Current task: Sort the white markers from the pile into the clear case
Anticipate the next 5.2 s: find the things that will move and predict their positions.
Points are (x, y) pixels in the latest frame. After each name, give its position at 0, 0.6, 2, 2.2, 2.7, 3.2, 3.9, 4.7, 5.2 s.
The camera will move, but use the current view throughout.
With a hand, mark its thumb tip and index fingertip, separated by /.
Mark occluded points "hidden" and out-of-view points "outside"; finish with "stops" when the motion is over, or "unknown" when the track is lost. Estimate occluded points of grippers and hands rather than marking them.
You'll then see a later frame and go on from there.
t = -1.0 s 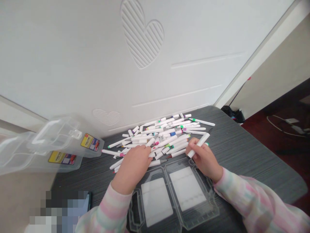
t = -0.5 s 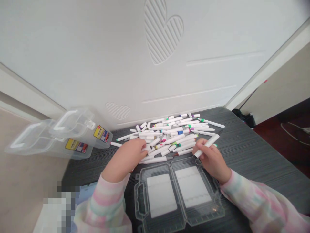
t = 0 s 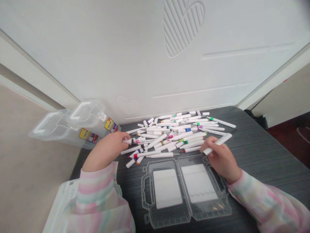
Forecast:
left hand: (126, 144)/(129, 143) (124, 147)/(129, 144) (129, 141)/(131, 139) (129, 141)/(130, 141) (129, 141)/(128, 142) (129, 142)/(128, 144) (128, 141)/(129, 142) (142, 140)/(141, 142) (144, 138)/(145, 137)

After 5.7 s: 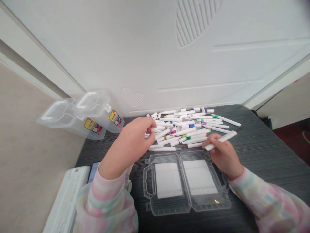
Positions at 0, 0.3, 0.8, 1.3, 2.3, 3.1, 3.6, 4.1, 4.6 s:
left hand: (150, 132)/(154, 130) (148, 131)/(153, 130) (146, 130)/(145, 130) (146, 130)/(146, 129) (138, 134)/(139, 137) (141, 133)/(142, 132) (139, 132)/(141, 133) (141, 133)/(140, 136) (144, 130)/(143, 131)
right hand: (209, 138)/(213, 145) (210, 138)/(213, 146) (209, 141)/(214, 152) (208, 141)/(212, 150) stops

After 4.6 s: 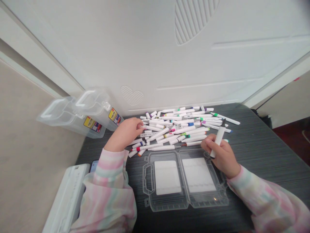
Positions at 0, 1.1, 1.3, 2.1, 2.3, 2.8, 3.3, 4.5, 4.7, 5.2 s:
white marker with black tip: (218, 139) (218, 140) (218, 140) (218, 139) (218, 139) (218, 138) (218, 138) (197, 162) (175, 153) (162, 147)
left hand: (143, 128)/(143, 129) (139, 131)/(140, 131) (139, 131)/(140, 131) (141, 149)/(139, 151) (143, 153)/(142, 155) (142, 147)/(140, 143) (146, 148)/(142, 143) (191, 178)/(193, 174) (176, 164)/(177, 160) (166, 154)/(165, 151)
right hand: (205, 140)/(209, 147) (205, 140)/(209, 147) (205, 140)/(209, 147) (206, 139)/(209, 147) (206, 139)/(209, 148) (206, 139)/(209, 147) (205, 140)/(208, 147) (196, 167)/(177, 157) (209, 152)/(191, 142) (222, 144)/(218, 140)

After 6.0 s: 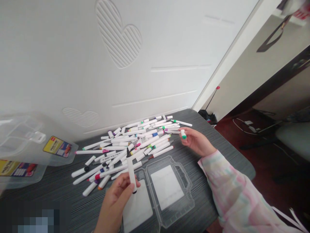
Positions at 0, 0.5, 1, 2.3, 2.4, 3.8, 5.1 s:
white cap with green end: (183, 134) (177, 139) (178, 142) stops
right hand: (183, 133)/(179, 131) (178, 140)/(176, 137) (174, 109)/(173, 110) (172, 118)/(169, 118) (172, 119)/(169, 119) (172, 117)/(172, 117) (162, 116)/(161, 120)

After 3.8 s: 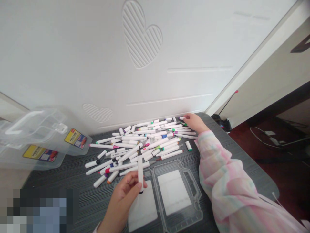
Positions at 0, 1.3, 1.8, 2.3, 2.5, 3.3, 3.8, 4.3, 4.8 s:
right hand: (183, 119)/(183, 119) (173, 117)/(172, 122) (174, 118)/(174, 125) (174, 119)/(174, 125) (174, 120)/(174, 126) (178, 118)/(175, 117) (175, 121)/(172, 119) (174, 121)/(172, 119) (173, 119)/(172, 117)

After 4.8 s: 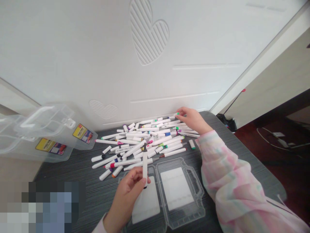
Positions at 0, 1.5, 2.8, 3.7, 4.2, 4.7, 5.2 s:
white cap with dark blue end: (171, 117) (171, 117) (171, 117) (171, 117) (178, 118) stops
white cap with light green end: (179, 114) (173, 122) hidden hidden hidden hidden hidden
right hand: (177, 117)/(176, 115) (177, 125)/(171, 123) (180, 121)/(176, 119) (181, 123)/(172, 116) (184, 119)/(176, 116) (182, 120)/(176, 121) (181, 119)/(176, 118)

